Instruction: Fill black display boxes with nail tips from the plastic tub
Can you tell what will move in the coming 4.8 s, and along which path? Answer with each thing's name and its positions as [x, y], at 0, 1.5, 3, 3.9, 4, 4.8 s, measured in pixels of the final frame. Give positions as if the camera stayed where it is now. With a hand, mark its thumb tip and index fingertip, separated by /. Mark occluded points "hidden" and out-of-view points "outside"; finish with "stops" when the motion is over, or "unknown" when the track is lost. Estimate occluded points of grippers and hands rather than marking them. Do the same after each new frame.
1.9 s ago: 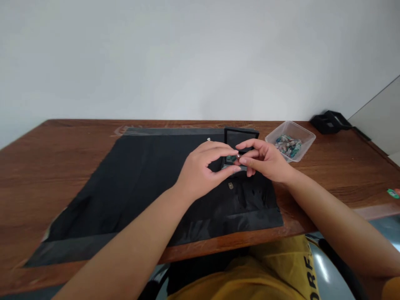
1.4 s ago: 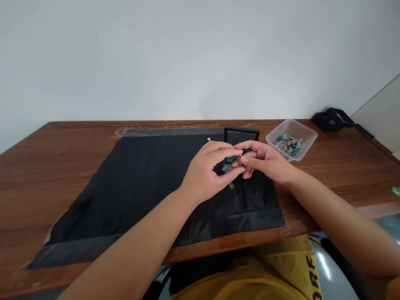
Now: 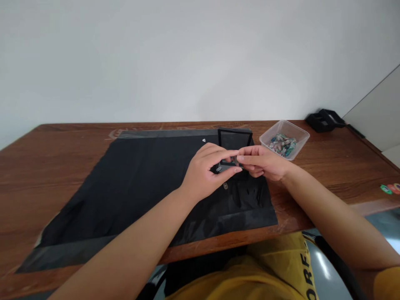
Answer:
left hand: [241, 165]/[240, 154] [238, 165]/[241, 151] [234, 159]/[236, 148] [239, 163]/[239, 152] [240, 163]/[240, 152] [226, 161]/[224, 156]
right hand: [234, 159]/[236, 163] [234, 160]/[229, 168] [232, 154]/[229, 165] [235, 158]/[242, 168] stops

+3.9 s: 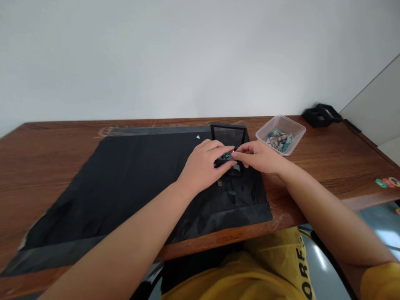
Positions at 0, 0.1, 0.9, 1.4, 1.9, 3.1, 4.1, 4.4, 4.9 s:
left hand: [234, 159]/[234, 148] [235, 160]/[234, 149] [220, 158]/[219, 153] [229, 162]/[231, 157] [228, 162]/[231, 158] [232, 166]/[238, 163] [232, 168]/[238, 167] [231, 169]/[237, 168] [231, 169]/[238, 163]
right hand: [230, 155]/[237, 164] [229, 154]/[237, 164] [231, 154]/[236, 161] [237, 154]/[239, 162] [236, 156]/[240, 162] [236, 156]/[240, 162] [239, 157]/[242, 160] [240, 157]/[245, 160] [239, 156]/[245, 161]

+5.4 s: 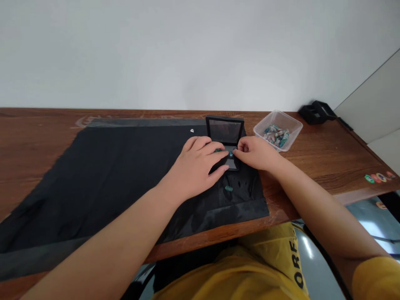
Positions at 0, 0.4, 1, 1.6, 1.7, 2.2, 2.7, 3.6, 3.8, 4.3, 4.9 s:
clear strip with a row of green and pink nail tips: [228, 152] [225, 151] [225, 150] [220, 149] [220, 149] [220, 148] [218, 148] [217, 149] [217, 149] [217, 149] [221, 149]
left hand: [226, 163]/[229, 155] [226, 166]/[228, 158] [218, 160]/[220, 151] [213, 159]/[214, 147] [213, 158]/[214, 147] [214, 158]/[217, 150] [211, 155]/[214, 146] [204, 152]/[203, 156] [203, 151]/[204, 157] [205, 153]/[205, 152] [205, 152]/[205, 151]
right hand: [234, 151]/[241, 155] [231, 153]/[241, 155] [227, 154]/[241, 154] [223, 149]/[238, 150] [223, 149]/[238, 150] [220, 151]/[231, 152] [221, 154]/[235, 153] [223, 156]/[226, 151] [224, 154]/[226, 150] [222, 151]/[227, 153] [240, 154]/[241, 155]

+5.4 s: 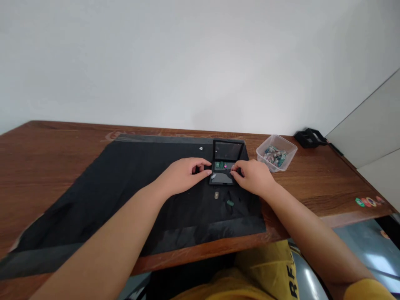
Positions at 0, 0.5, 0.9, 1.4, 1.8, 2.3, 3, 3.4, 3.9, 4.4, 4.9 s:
left hand: [211, 170]/[210, 167] [215, 175]/[215, 173] [216, 177]/[216, 175] [214, 174]/[212, 172] [215, 176]/[213, 171] [214, 173]/[214, 170] [214, 177]/[212, 177] [213, 171]/[212, 175] [222, 165]/[221, 170] [223, 168]/[224, 168] [226, 170]/[225, 163]
right hand: [233, 172]/[234, 172] [232, 168]/[237, 164] [229, 169]/[233, 166] [233, 169]/[229, 167] [237, 166]/[229, 168] [241, 169]/[235, 168] [239, 170]/[233, 170] [238, 168]/[233, 169] [220, 173]/[221, 166] [223, 171]/[225, 169] [221, 174]/[226, 172]

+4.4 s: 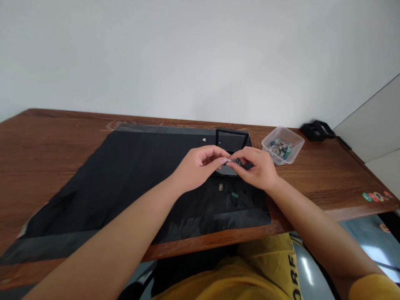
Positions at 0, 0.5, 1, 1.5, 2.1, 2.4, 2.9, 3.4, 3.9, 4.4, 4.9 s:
gold glitter nail tip: [221, 187] [221, 187] [221, 187] [221, 187] [221, 187] [221, 187] [222, 189] [222, 171] [220, 166] stops
dark green nail tip: [234, 195] [234, 195] [234, 195] [234, 195] [234, 195] [234, 195] [233, 192] [231, 189] [233, 168] [235, 164] [231, 168]
left hand: [228, 159]/[229, 159] [232, 162]/[229, 155] [231, 162]/[229, 148] [219, 154]/[217, 147] [221, 160]/[216, 163] [222, 185]/[210, 181] [221, 192]/[219, 189] [222, 171]/[215, 177] [221, 165]/[214, 169] [221, 166]/[217, 164] [219, 168]/[218, 166]
right hand: [228, 162]/[230, 161] [226, 166]/[231, 164] [225, 168]/[226, 163] [237, 159]/[240, 157] [236, 162]/[237, 160] [237, 162]/[239, 158] [232, 204]/[225, 193] [233, 191]/[231, 189] [234, 169]/[234, 170] [238, 165]/[233, 164] [236, 168]/[228, 168]

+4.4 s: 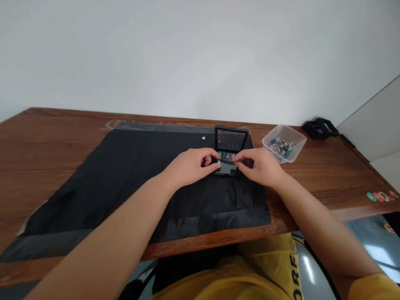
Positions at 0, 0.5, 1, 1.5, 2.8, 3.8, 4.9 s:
dark green nail tip: [234, 163] [231, 167] [227, 169] [230, 168] [224, 168] stops
right hand: [238, 163]/[232, 163] [236, 167]/[228, 167] [235, 166]/[226, 169] [231, 168]/[231, 169] [230, 172]/[225, 169] [268, 141]/[272, 158] [272, 138]/[275, 151]

